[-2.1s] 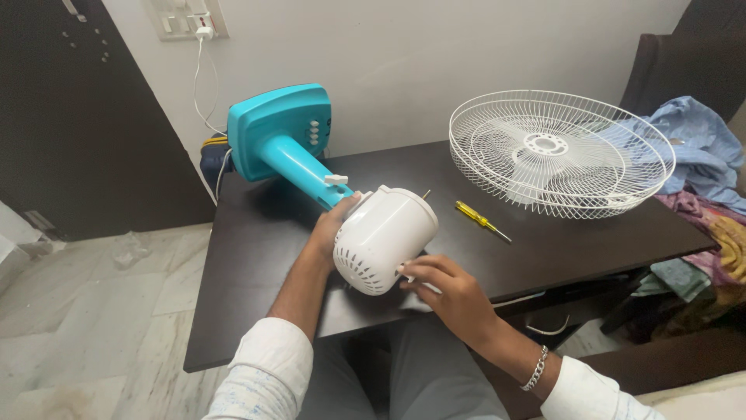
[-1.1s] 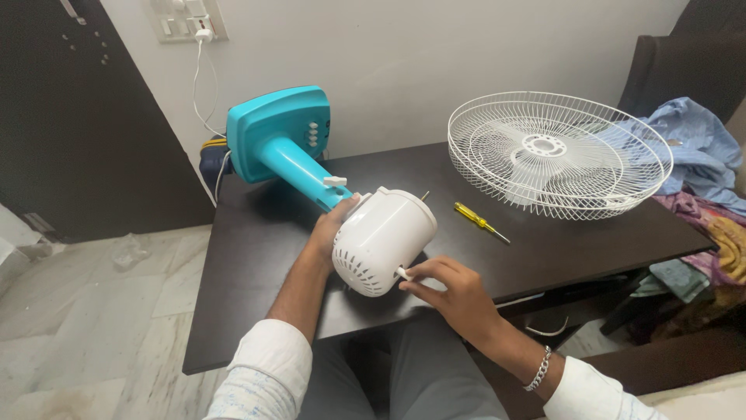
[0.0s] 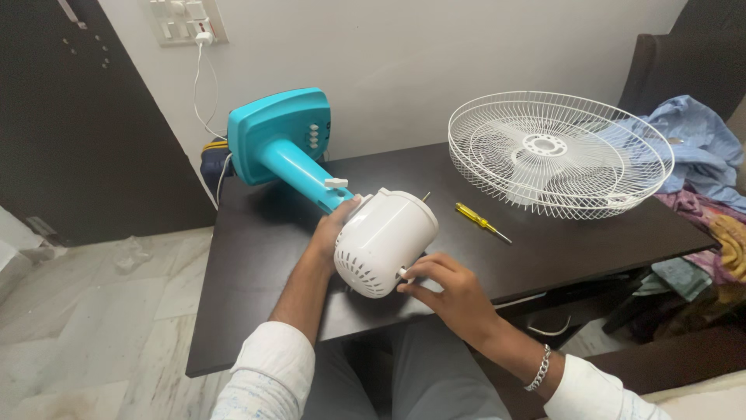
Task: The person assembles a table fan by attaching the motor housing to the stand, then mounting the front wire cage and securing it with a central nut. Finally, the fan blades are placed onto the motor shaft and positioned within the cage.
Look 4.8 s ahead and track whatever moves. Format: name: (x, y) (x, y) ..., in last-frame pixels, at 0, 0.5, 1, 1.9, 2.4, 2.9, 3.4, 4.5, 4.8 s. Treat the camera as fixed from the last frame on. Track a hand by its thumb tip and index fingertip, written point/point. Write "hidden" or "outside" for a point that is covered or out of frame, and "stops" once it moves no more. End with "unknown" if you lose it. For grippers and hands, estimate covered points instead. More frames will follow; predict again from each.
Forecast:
teal fan stand with white motor housing: (326, 194) (326, 194) (327, 193) (326, 193) (325, 193) (325, 191) (298, 188) (272, 189) (273, 187)
left hand: (355, 199)/(368, 206) (356, 200)/(368, 204) (356, 199)/(369, 205) (355, 199)/(368, 204) (355, 199)/(369, 204) (340, 186)/(367, 198) (318, 186)/(345, 188) (317, 189)/(336, 170) (331, 194)/(334, 173)
right hand: (403, 291)/(408, 275) (407, 290)/(408, 269) (405, 292)/(408, 268) (405, 287)/(407, 274) (403, 285)/(412, 267) (404, 285)/(409, 271) (419, 256)/(413, 254) (419, 243)/(413, 234) (421, 256)/(419, 247)

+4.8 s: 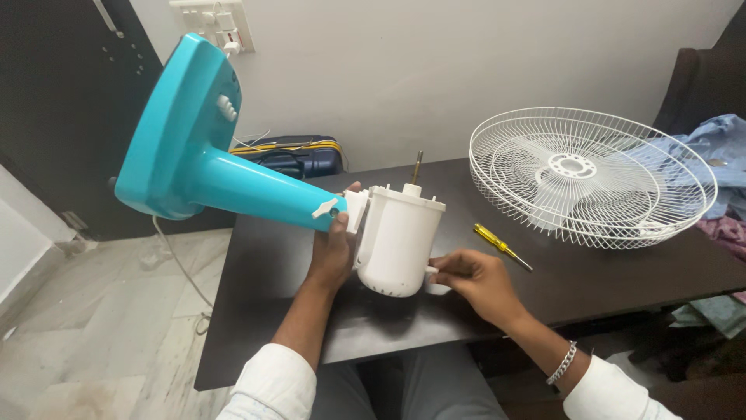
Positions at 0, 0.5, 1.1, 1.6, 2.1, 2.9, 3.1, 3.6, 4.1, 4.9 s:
teal fan stand with white motor housing: (289, 201) (289, 203) (292, 208) (274, 235) (285, 237) (294, 231) (295, 230) (288, 238) (287, 246) (261, 255)
left hand: (346, 211)/(351, 189) (349, 217)/(349, 194) (354, 232)/(347, 206) (344, 262)/(335, 225) (346, 254)/(352, 249) (340, 256)/(321, 223) (324, 253)/(322, 204) (307, 250)/(312, 219) (307, 264)/(312, 224) (370, 231)/(372, 196)
right hand: (437, 278)/(435, 268) (439, 271)/(430, 279) (437, 281)/(440, 272) (409, 305)/(421, 213) (406, 279)/(431, 194) (414, 252)/(433, 202) (416, 246)/(434, 202) (422, 263)/(417, 234) (426, 263)/(408, 238) (494, 229)/(491, 212)

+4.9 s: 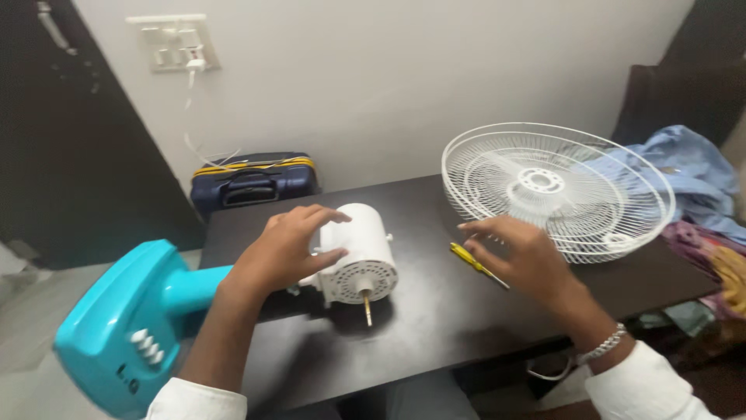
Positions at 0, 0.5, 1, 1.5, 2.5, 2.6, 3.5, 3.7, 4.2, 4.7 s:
teal fan stand with white motor housing: (227, 283) (227, 283) (227, 283) (227, 283) (227, 283) (227, 283) (242, 284) (241, 285) (229, 282) (254, 274)
white wire rear fan guard: (554, 184) (551, 183) (558, 184) (539, 128) (455, 161) (446, 172) (428, 161) (430, 169) (404, 190) (390, 213)
left hand: (344, 256)/(344, 219) (424, 237)/(426, 212) (438, 234)/(434, 206) (427, 183)/(385, 166) (260, 208)/(283, 167) (236, 226)/(290, 184) (328, 288)/(307, 264) (326, 286)/(304, 266) (309, 265)/(298, 255) (305, 237)/(305, 225)
right hand: (470, 247)/(466, 230) (565, 259)/(556, 239) (577, 257)/(576, 242) (579, 249)/(571, 246) (601, 196)/(576, 182) (584, 205)/(556, 192) (568, 223)/(537, 217) (567, 217)/(535, 211) (565, 202)/(546, 182) (537, 183)/(519, 180)

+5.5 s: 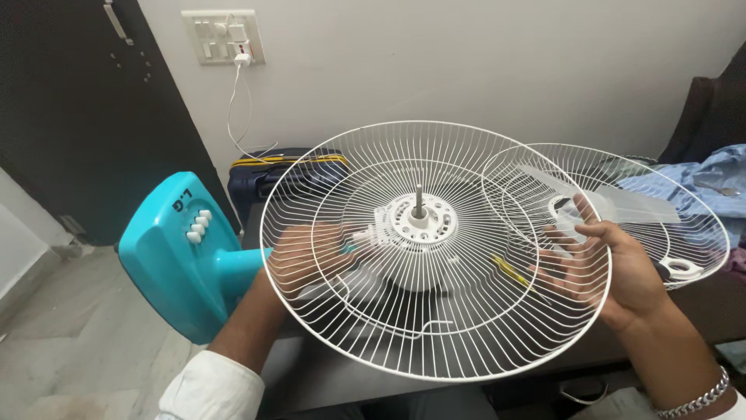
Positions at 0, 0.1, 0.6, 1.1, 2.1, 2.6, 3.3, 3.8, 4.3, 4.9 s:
white wire rear fan guard: (431, 239) (432, 238) (432, 239) (428, 236) (428, 237) (416, 238) (425, 235) stops
white plastic lock nut: (681, 268) (681, 268) (681, 268) (681, 268) (681, 268) (681, 268) (678, 255) (506, 140) (419, 175) (411, 196)
left hand: (356, 258)/(357, 226) (338, 253)/(356, 233) (293, 242)/(279, 199) (253, 188)/(267, 186) (404, 234)/(396, 199) (412, 228)/(412, 209) (412, 231)/(413, 210) (413, 232)/(415, 206) (409, 232)/(404, 195) (427, 220)/(404, 181)
right hand: (583, 223)/(566, 196) (583, 219)/(568, 194) (593, 223)/(572, 207) (581, 241)/(576, 224) (595, 234)/(570, 224) (683, 228)/(698, 214) (666, 263)/(670, 256) (518, 136)/(506, 128) (427, 165)/(417, 161) (422, 188)/(418, 183)

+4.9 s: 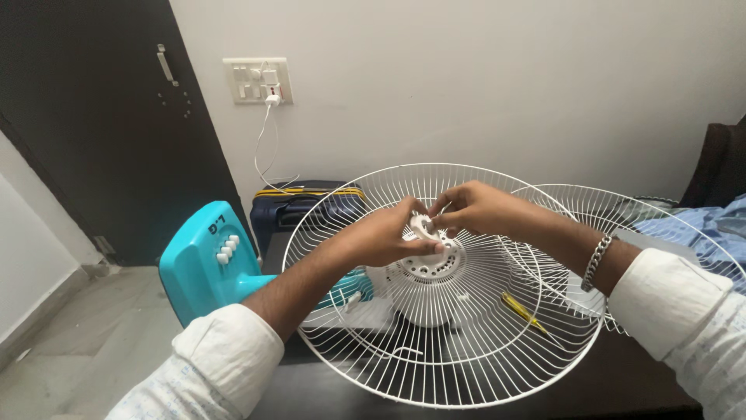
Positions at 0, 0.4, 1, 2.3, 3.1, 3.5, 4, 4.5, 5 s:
white plastic lock nut: (427, 230) (428, 237) (434, 243) stops
left hand: (441, 253)/(421, 215) (437, 260)/(423, 229) (436, 258)/(424, 234) (429, 279)/(416, 213) (427, 279)/(412, 210) (423, 256)/(418, 230) (421, 258)/(420, 227) (421, 260)/(420, 228) (419, 253)/(426, 228)
right hand: (437, 223)/(434, 218) (445, 226)/(448, 220) (450, 249)/(439, 232) (453, 271)/(434, 216) (443, 267)/(431, 224) (442, 245)/(431, 221) (448, 252)/(435, 224) (444, 255)/(433, 225) (441, 258)/(438, 227)

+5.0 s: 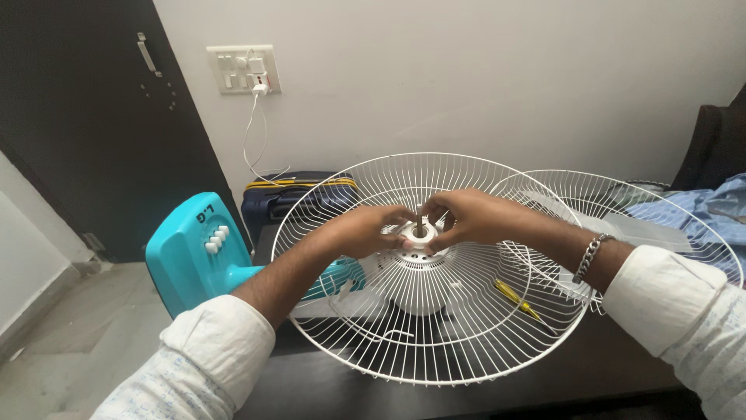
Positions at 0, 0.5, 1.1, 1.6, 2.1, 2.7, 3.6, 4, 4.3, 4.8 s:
left hand: (408, 244)/(415, 219) (403, 242)/(404, 210) (402, 246)/(408, 217) (409, 248)/(403, 218) (400, 228)/(404, 218) (408, 239)/(403, 222) (405, 246)/(407, 217) (407, 260)/(399, 222) (408, 243)/(408, 217) (409, 245)/(406, 215)
right hand: (431, 248)/(427, 217) (441, 247)/(441, 225) (435, 245)/(432, 226) (435, 242)/(434, 217) (432, 248)/(429, 222) (430, 249)/(436, 240) (425, 255)/(420, 225) (430, 249)/(421, 221) (434, 256)/(436, 228) (432, 249)/(423, 214)

